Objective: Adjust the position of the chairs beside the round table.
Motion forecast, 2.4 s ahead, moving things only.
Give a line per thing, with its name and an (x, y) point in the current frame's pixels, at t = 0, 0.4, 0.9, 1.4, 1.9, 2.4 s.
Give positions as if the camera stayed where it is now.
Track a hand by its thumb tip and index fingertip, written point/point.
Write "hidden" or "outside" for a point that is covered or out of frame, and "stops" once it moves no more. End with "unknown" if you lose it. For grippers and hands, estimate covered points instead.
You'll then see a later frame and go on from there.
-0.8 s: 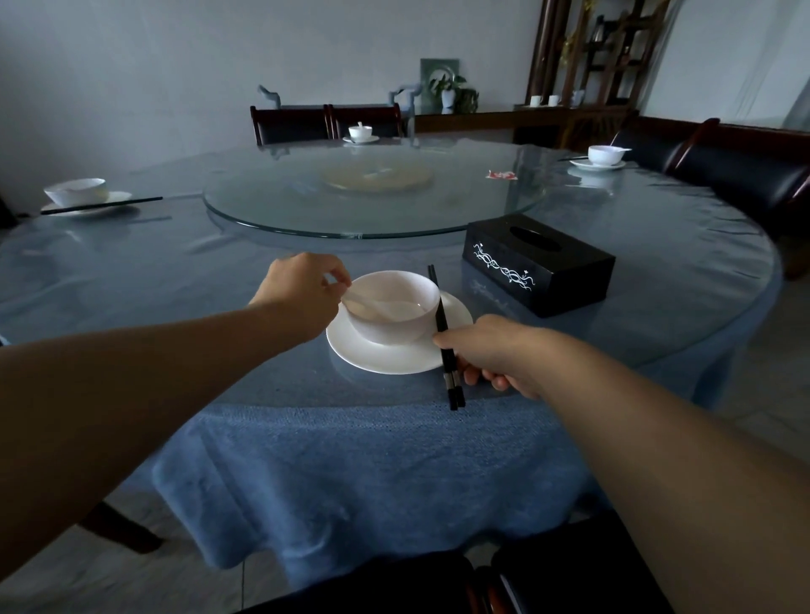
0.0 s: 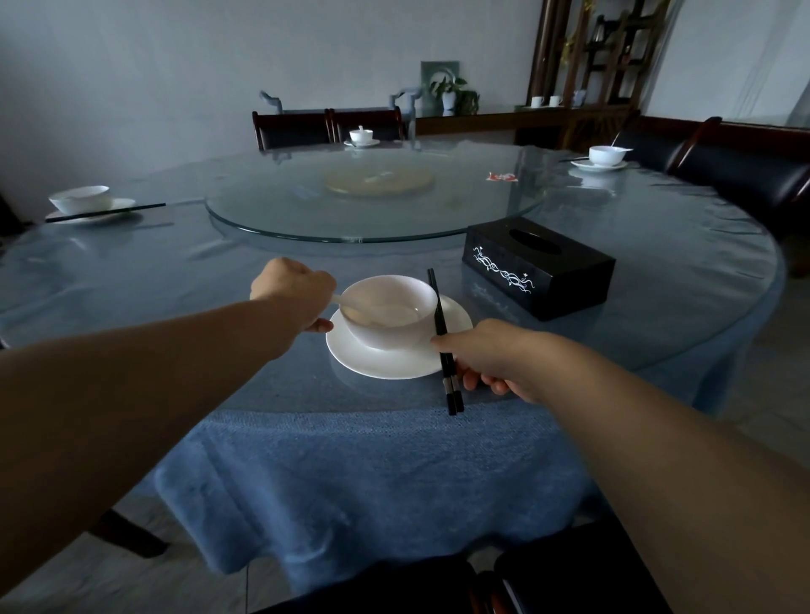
left hand: (319, 285)/(324, 295) (327, 269)/(328, 296) (337, 290)/(345, 312) (336, 286)/(347, 308) (333, 293)/(341, 314) (326, 299)/(341, 320)

